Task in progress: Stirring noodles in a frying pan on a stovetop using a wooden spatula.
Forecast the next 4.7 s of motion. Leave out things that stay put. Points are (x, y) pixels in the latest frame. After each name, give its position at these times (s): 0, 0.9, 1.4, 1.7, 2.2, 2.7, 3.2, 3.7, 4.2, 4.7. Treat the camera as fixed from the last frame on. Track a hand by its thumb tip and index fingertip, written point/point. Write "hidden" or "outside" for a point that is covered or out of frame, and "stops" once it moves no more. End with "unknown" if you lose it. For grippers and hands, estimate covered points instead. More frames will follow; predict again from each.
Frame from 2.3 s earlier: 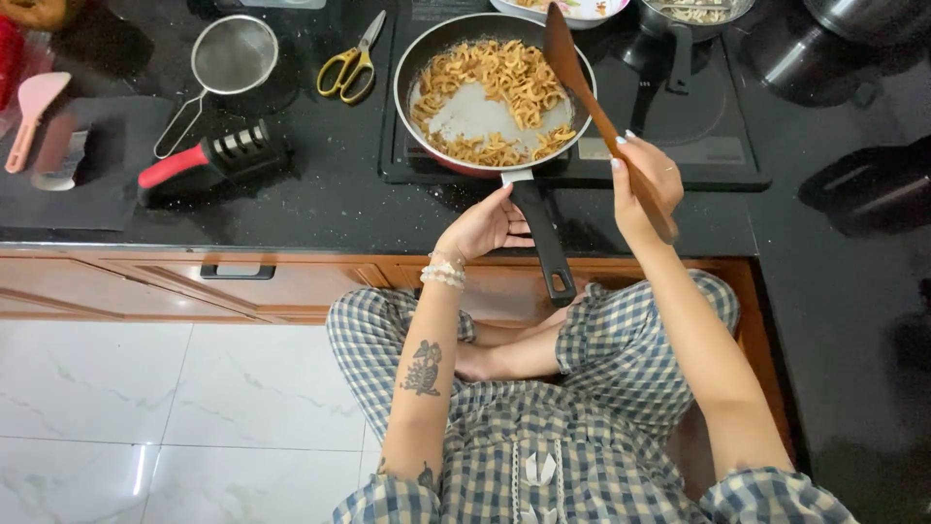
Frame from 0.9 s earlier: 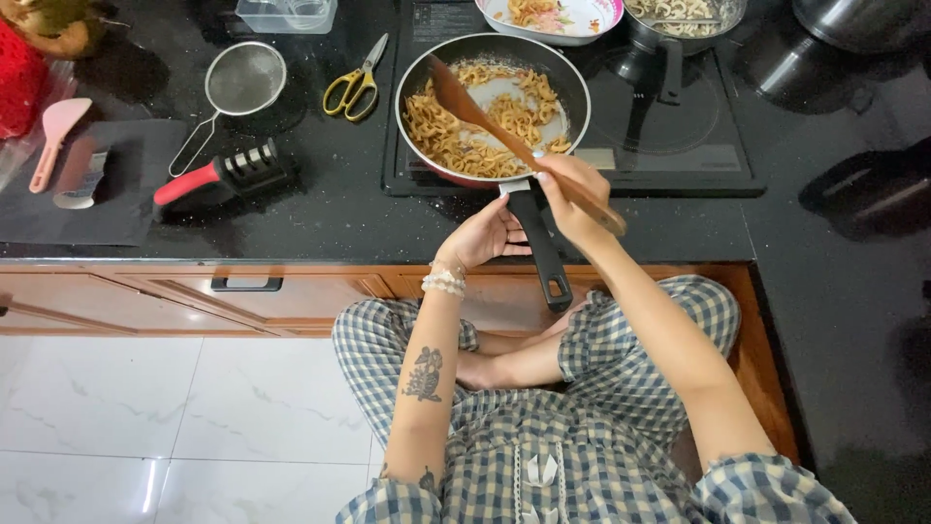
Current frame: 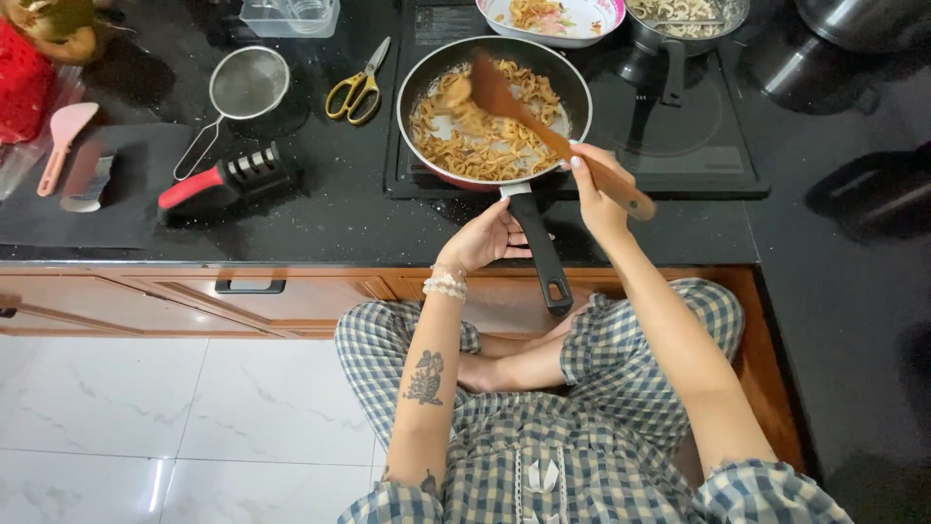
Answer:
wooden spatula: (554, 140) (579, 151) (562, 157) (545, 179) (543, 146) (548, 150) (571, 136) (596, 123) (580, 145) (549, 158)
right hand: (572, 157)/(570, 147) (600, 169)/(596, 160) (584, 179)/(580, 169) (581, 184)/(574, 177) (564, 161)/(558, 152) (566, 169)/(564, 157) (584, 151)/(599, 138) (609, 152)/(611, 140) (599, 163)/(596, 153) (579, 180)/(577, 171)

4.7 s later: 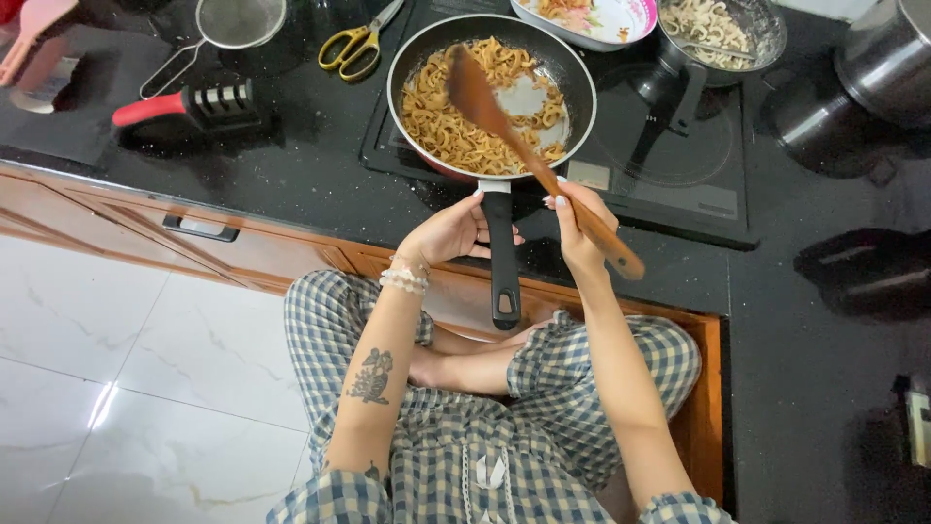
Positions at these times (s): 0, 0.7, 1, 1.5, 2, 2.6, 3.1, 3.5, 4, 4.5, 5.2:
wooden spatula: (535, 164) (566, 166) (572, 163) (580, 160) (574, 156) stops
left hand: (479, 185)/(509, 212) (481, 186)/(507, 214) (471, 285)/(479, 308) (544, 311)/(540, 312) (537, 324)/(533, 323) (442, 361)/(443, 354) (518, 335)/(510, 330) (502, 347)/(493, 340) (437, 314)/(423, 313) (487, 335)/(488, 335) (488, 340)/(490, 340)
right hand: (561, 194)/(561, 184) (589, 196)/(588, 185) (596, 191)/(594, 180) (609, 187)/(607, 178) (603, 187)/(603, 176) (596, 188)/(596, 177) stops

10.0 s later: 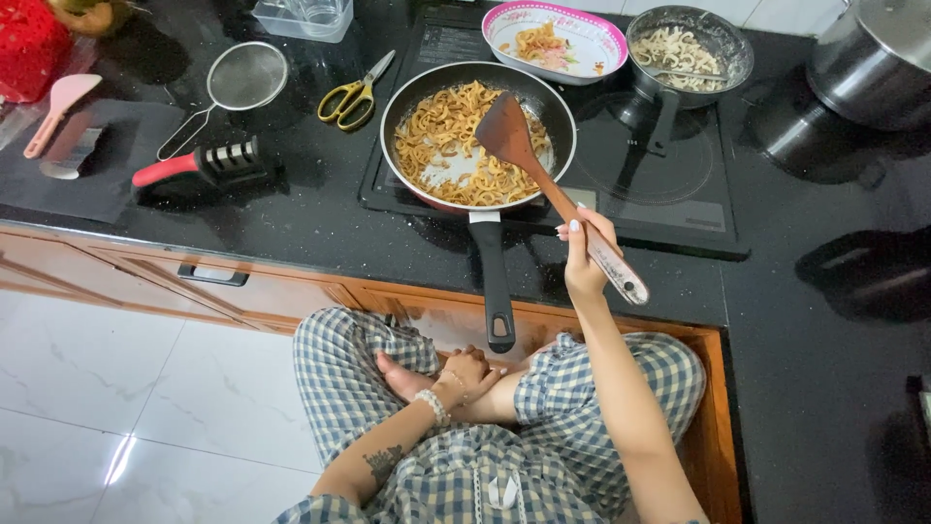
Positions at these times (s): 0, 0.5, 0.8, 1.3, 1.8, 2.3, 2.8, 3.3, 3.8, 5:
wooden spatula: (554, 194) (554, 195) (554, 194) (555, 196) (556, 196) (555, 195) (554, 197) (555, 196) (568, 195) (495, 188)
left hand: (500, 372)/(482, 377) (502, 373)/(485, 371) (502, 372)/(487, 371) (501, 372)/(486, 371) (501, 372)/(493, 374) (501, 372)/(492, 374) (503, 372)/(487, 373) (503, 372)/(491, 375) (477, 327)/(487, 332) (486, 225)/(508, 257)
right hand: (577, 221)/(580, 208) (577, 221)/(579, 209) (578, 222)/(580, 209) (578, 223)/(579, 210) (576, 221)/(579, 210) (577, 221)/(578, 209) (575, 222)/(577, 209) (576, 222)/(579, 210) (589, 221)/(588, 209) (514, 208)/(514, 199)

